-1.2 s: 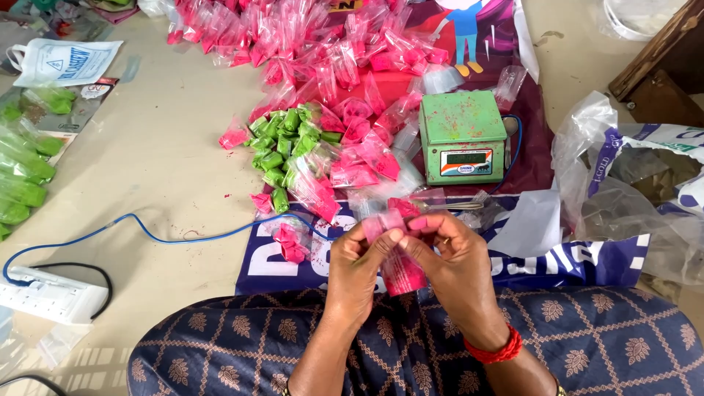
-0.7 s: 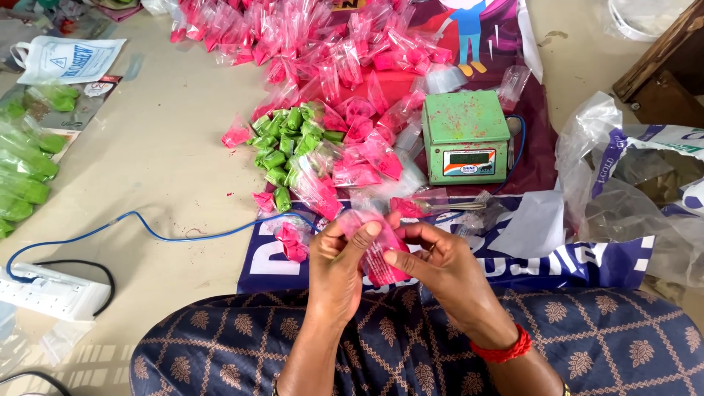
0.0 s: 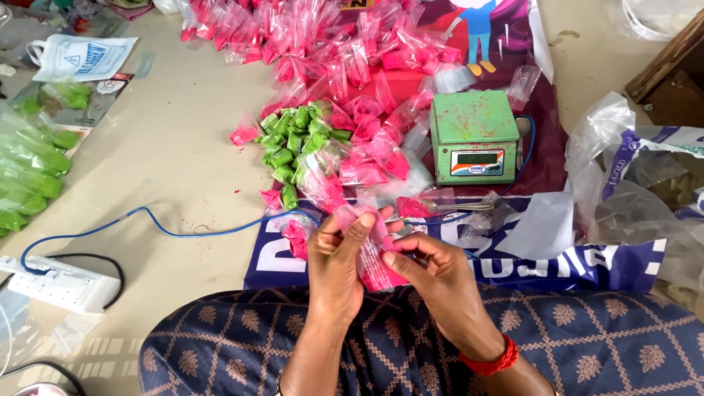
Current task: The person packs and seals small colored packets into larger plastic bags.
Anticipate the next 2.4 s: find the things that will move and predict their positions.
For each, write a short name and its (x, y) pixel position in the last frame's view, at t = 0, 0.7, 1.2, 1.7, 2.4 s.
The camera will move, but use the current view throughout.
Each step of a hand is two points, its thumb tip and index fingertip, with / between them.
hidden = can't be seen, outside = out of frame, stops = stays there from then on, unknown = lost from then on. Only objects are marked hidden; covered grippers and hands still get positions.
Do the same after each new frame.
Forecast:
clear plastic packet of pink powder: (373, 252) (410, 256) (408, 290) (399, 252) (396, 230)
left hand: (366, 219)/(370, 213) (364, 241)/(384, 201) (399, 261)/(414, 261) (389, 231)/(395, 226) (382, 215)/(390, 211)
right hand: (388, 261)/(384, 254) (426, 249)/(415, 244) (411, 275)/(388, 252) (412, 255)/(407, 238) (409, 214)/(405, 208)

